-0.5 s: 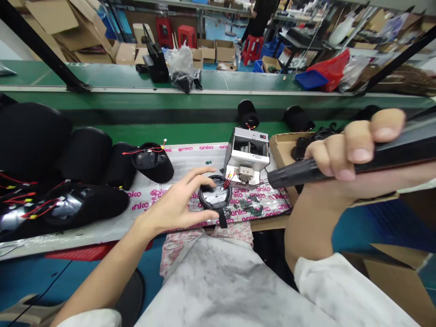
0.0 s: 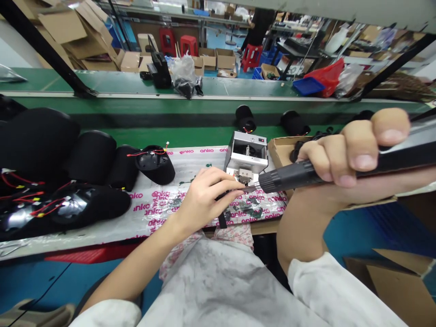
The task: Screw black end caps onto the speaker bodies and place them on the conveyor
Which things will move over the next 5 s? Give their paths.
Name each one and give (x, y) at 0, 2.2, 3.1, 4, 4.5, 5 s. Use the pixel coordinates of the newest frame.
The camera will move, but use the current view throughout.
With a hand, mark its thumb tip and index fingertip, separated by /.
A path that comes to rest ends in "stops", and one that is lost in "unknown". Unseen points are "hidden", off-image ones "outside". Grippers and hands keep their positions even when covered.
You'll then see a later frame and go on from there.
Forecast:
black electric screwdriver: (354, 163) (283, 161) (333, 153) (279, 162) (267, 163) (265, 164)
left hand: (242, 192)/(243, 187) (212, 208)/(208, 202) (218, 211)/(209, 202) stops

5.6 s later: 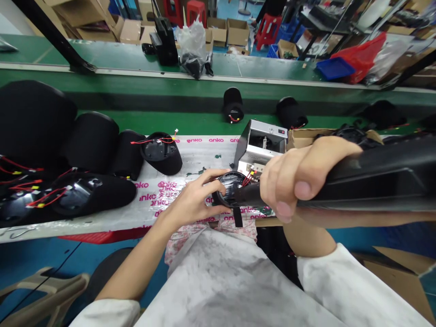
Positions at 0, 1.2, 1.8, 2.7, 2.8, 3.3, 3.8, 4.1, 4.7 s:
black electric screwdriver: (347, 182) (331, 187) hidden (294, 199) (290, 198) (287, 197) (284, 188) stops
black speaker body with strap cap: (230, 190) (222, 192) (230, 189) (169, 99) (156, 97) stops
black speaker body with wires: (233, 104) (233, 104) (233, 104) (233, 104) (233, 104) (253, 90) hidden (230, 196) (229, 197)
black end cap with strap: hidden hidden hidden hidden hidden hidden hidden (356, 140) (294, 200)
left hand: (229, 209)/(222, 197) (229, 209)/(229, 195) (224, 206)/(223, 193) (165, 101)/(153, 89) unknown

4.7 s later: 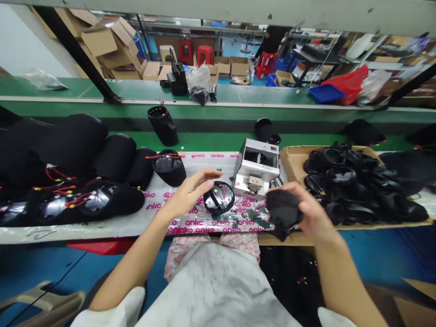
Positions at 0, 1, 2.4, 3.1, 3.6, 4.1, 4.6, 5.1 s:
black speaker body with wires: (219, 198) (214, 200) (212, 204) (215, 204) (214, 204) (218, 205) stops
black end cap with strap: (283, 209) (246, 211) (246, 211) (247, 209) (244, 206) (240, 191) (244, 189) (245, 196)
left hand: (214, 182)/(221, 177) (222, 193)/(225, 188) (213, 184)/(212, 187) (212, 193)/(213, 194) (222, 202)/(220, 202) (226, 197)/(227, 201) (224, 199)/(224, 201) (224, 197)/(225, 196)
right hand: (297, 198)/(278, 191) (219, 187)/(226, 188) (224, 191)/(226, 191) (260, 223)/(251, 219) (250, 212)/(252, 214) (258, 187)/(238, 179) (260, 184)/(238, 176) (265, 195)/(241, 192)

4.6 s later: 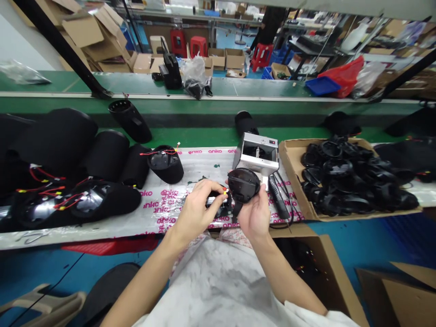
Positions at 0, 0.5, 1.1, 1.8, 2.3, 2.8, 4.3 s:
black end cap with strap: (243, 184) (245, 191) (242, 190) (243, 193) (243, 192) (241, 192) (239, 197)
right hand: (260, 178)/(236, 171) (266, 189)/(240, 187) (259, 193)/(236, 181) (260, 198)/(236, 181) (258, 194)/(237, 180) (257, 191)/(236, 182) (255, 203)/(239, 185)

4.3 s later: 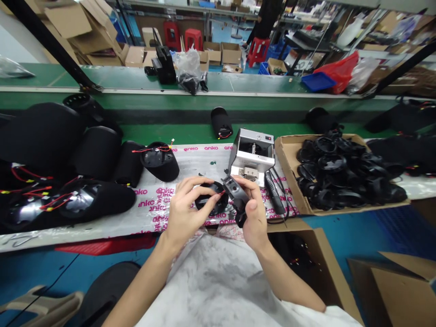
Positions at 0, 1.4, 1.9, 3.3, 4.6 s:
black speaker body with wires: (212, 199) (212, 198) (211, 201) (215, 199) (221, 196)
black end cap with strap: (235, 193) (212, 197) (211, 198) (215, 197) (228, 192)
left hand: (217, 192)/(217, 196) (195, 191)/(206, 182) (202, 212)/(195, 188) (197, 188)/(199, 192) (217, 207)/(214, 180)
right hand: (251, 199)/(236, 181) (226, 192)/(227, 184) (226, 193)/(223, 185) (227, 195)/(224, 187) (242, 191)/(237, 188)

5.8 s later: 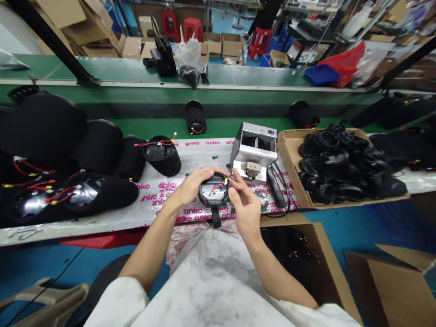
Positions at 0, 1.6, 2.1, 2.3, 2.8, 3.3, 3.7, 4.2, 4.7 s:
black electric screwdriver: (275, 187) (285, 154) (335, 134) (324, 133) (270, 128) (261, 126) (252, 117) (342, 152) (311, 205)
black speaker body with wires: (196, 117) (196, 117) (196, 117) (196, 117) (196, 117) (196, 117) (196, 117) (196, 117) (176, 109)
left hand: (217, 171)/(230, 179) (212, 168)/(230, 182) (214, 169)/(230, 182) (215, 170)/(230, 182) (214, 169)/(230, 180) (215, 169)/(230, 181) (215, 168)/(230, 184) (181, 75)/(178, 73) (191, 125)/(173, 102)
right hand: (229, 188)/(227, 182) (317, 158)/(261, 154) (391, 122)/(294, 120) unknown

